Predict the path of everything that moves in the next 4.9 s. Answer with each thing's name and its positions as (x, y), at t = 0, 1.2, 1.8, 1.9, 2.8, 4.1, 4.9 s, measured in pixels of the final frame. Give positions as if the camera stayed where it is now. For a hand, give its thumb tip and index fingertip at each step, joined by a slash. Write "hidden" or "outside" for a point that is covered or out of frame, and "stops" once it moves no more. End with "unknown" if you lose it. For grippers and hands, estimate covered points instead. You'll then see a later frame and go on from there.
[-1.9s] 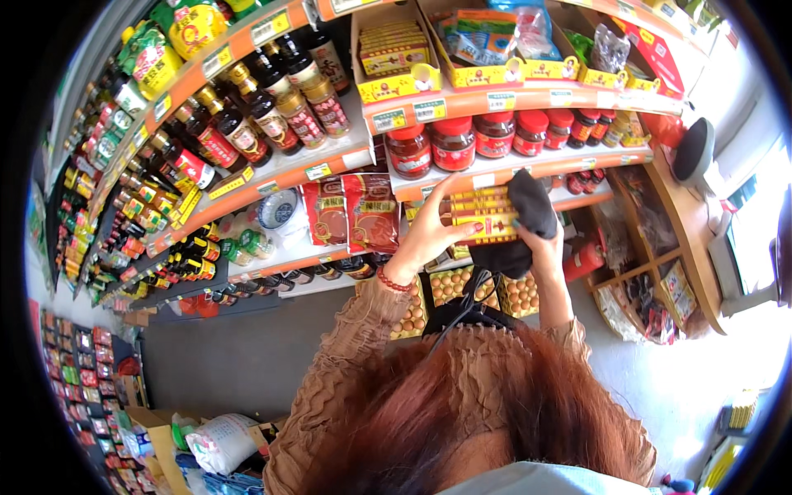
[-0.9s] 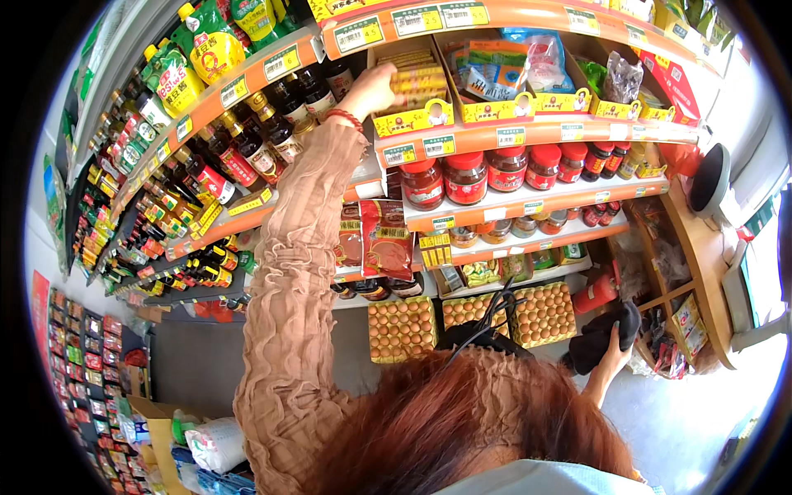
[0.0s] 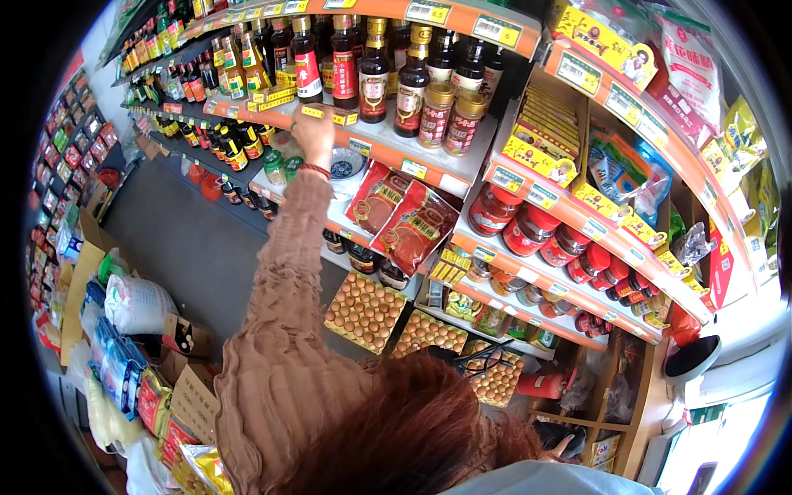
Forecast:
black cloth: (557, 437) (553, 433) (544, 441) (545, 441) (532, 454) (554, 456) (555, 460)
small yellow box: (329, 115) (339, 119) (373, 111) (452, 115) (572, 155) hidden hidden
left hand: (332, 107)/(309, 104) (332, 102)/(316, 113) (360, 116)/(326, 86) (427, 124)/(414, 82) (574, 148)/(578, 104) (552, 151)/(558, 134) (577, 185)/(563, 160)
right hand: (570, 419)/(576, 416) (562, 422)/(566, 419) (558, 438)/(560, 436) (558, 438)/(561, 437) (554, 454)/(559, 451) (576, 456)/(577, 452) (578, 461)/(580, 460)

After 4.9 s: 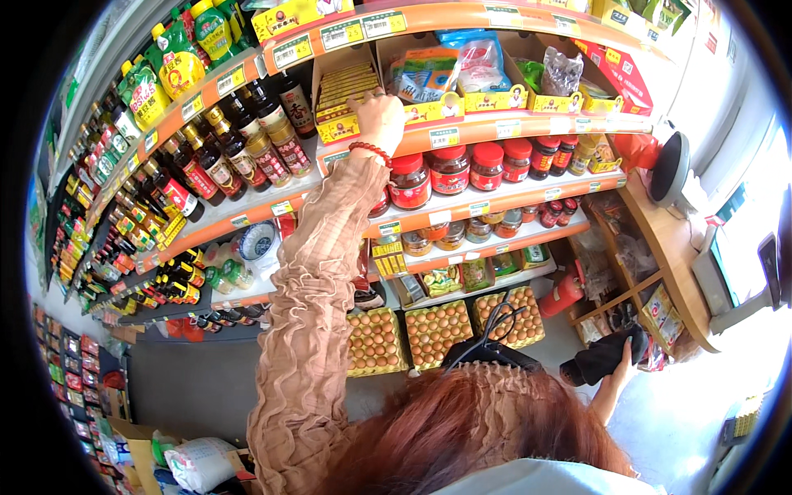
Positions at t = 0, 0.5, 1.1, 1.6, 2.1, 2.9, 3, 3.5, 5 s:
black cloth: (606, 354) (605, 362) hidden hidden hidden (457, 256) (479, 259) (560, 350) (571, 365)
thin stack of small yellow boxes: (171, 230) (171, 230) (171, 230) (168, 229) (175, 226) (417, 261) (425, 244) (353, 62) (347, 63)
left hand: (414, 115)/(389, 107) (411, 115)/(384, 110) (422, 117)/(404, 91) (167, 230)/(167, 248) (171, 235)/(172, 236) (411, 281)/(406, 238) (394, 248)/(394, 208) (335, 79)/(327, 62) (404, 76)/(421, 72)

